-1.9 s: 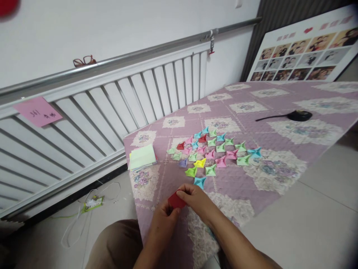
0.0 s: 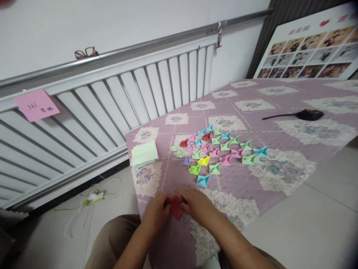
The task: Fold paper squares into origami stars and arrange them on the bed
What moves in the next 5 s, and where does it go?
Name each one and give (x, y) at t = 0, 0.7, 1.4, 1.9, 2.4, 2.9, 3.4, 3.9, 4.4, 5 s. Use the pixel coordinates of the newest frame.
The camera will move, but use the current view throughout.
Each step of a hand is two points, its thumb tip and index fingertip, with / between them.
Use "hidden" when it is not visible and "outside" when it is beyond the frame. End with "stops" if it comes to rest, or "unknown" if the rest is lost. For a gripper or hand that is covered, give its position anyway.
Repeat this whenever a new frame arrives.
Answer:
left hand: (167, 206)/(171, 203) (167, 206)/(172, 210) (169, 215)/(177, 208) (170, 219)/(180, 208) (169, 222)/(177, 210) (168, 222)/(178, 210) (169, 207)/(170, 203) (169, 209)/(170, 206) (168, 210)/(173, 211) (166, 207)/(169, 212)
right hand: (183, 203)/(182, 202) (184, 204)/(181, 208) (183, 207)/(181, 214) (183, 206)/(184, 207) (186, 203)/(188, 204) (181, 204)/(182, 204) (182, 205)/(183, 201) (181, 207)/(180, 200) (179, 207)/(176, 207) (174, 205)/(175, 208)

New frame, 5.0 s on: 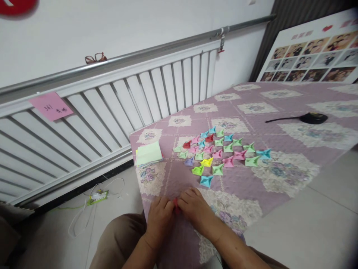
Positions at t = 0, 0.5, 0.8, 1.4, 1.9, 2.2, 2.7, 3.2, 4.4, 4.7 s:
left hand: (170, 206)/(173, 210) (169, 212)/(170, 214) (169, 207)/(169, 212) (169, 206)/(168, 209) (169, 207)/(170, 209) (169, 207)/(173, 207) (172, 206)/(179, 203) stops
right hand: (178, 204)/(179, 207) (182, 209)/(184, 209) (182, 206)/(185, 208) (183, 203)/(186, 205) (183, 209)/(186, 207) (183, 207)/(186, 206) (185, 205)/(186, 206) (177, 208)/(177, 208) (187, 199)/(187, 201) (178, 208)/(178, 206)

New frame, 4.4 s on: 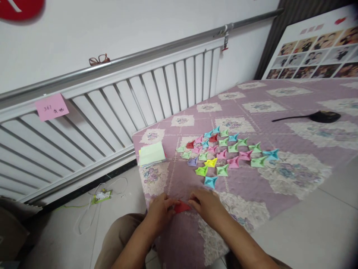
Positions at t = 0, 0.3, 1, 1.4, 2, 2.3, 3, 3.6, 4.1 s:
red origami paper: (181, 207) (180, 208) (178, 203) (178, 189) (178, 173) (177, 170) (179, 170) stops
left hand: (172, 210)/(180, 204) (174, 209)/(180, 203) (172, 205)/(177, 201) (173, 186)/(177, 187) (180, 167)/(178, 171) (177, 162)/(177, 169) (180, 161)/(181, 167) stops
right hand: (190, 201)/(191, 203) (182, 209)/(182, 207) (181, 205)/(182, 205) (180, 188)/(179, 191) (180, 169)/(180, 175) (178, 166)/(179, 172) stops

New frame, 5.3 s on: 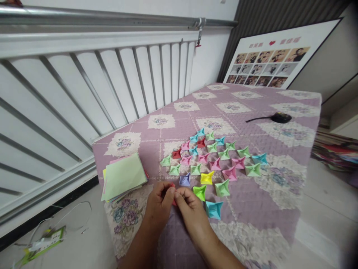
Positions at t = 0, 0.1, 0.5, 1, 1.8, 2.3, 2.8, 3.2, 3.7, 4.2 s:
red origami paper: (174, 199) (176, 190) (176, 191) (178, 198) (175, 197) (175, 198) (174, 199) (170, 197) (167, 198) (167, 198)
left hand: (172, 188)/(175, 190) (174, 190)/(177, 191) (174, 191)/(175, 196) (174, 195)/(173, 202) (170, 190)/(168, 199) (169, 191)/(168, 201) (168, 194)/(167, 202) (166, 191)/(165, 200) (164, 191)/(164, 201) (163, 191)/(168, 192)
right hand: (174, 191)/(175, 201) (177, 189)/(177, 198) (178, 188)/(177, 193) (179, 188)/(178, 192) (180, 188)/(177, 195) (179, 189)/(176, 198) (177, 189)/(177, 193) (175, 195)/(174, 196) (173, 202)/(165, 201) (171, 208)/(166, 207)

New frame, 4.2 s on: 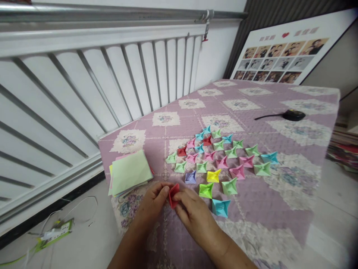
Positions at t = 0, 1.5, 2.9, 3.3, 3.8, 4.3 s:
left hand: (170, 187)/(174, 189) (176, 199)/(175, 200) (176, 200)/(178, 203) (179, 204)/(180, 208) (173, 196)/(173, 202) (174, 195)/(174, 199)
right hand: (177, 204)/(173, 204) (176, 193)/(174, 194) (178, 189)/(179, 199) (181, 189)/(185, 200) (175, 195)/(177, 201) (177, 195)/(179, 198)

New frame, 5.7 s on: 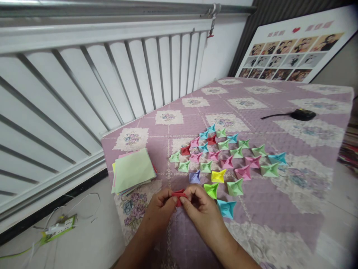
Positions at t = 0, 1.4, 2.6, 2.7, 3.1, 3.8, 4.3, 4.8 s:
left hand: (178, 197)/(177, 205) (176, 197)/(177, 204) (170, 188)/(172, 202) (173, 190)/(173, 201) (173, 191)/(174, 200) (177, 193)/(179, 200) (178, 196)/(177, 198) (175, 193)/(174, 202)
right hand: (183, 195)/(186, 200) (184, 198)/(180, 202) (182, 202)/(171, 196) (182, 202)/(171, 195) (181, 197)/(180, 195) (181, 196)/(186, 203) (180, 197)/(183, 201) (179, 197)/(183, 205)

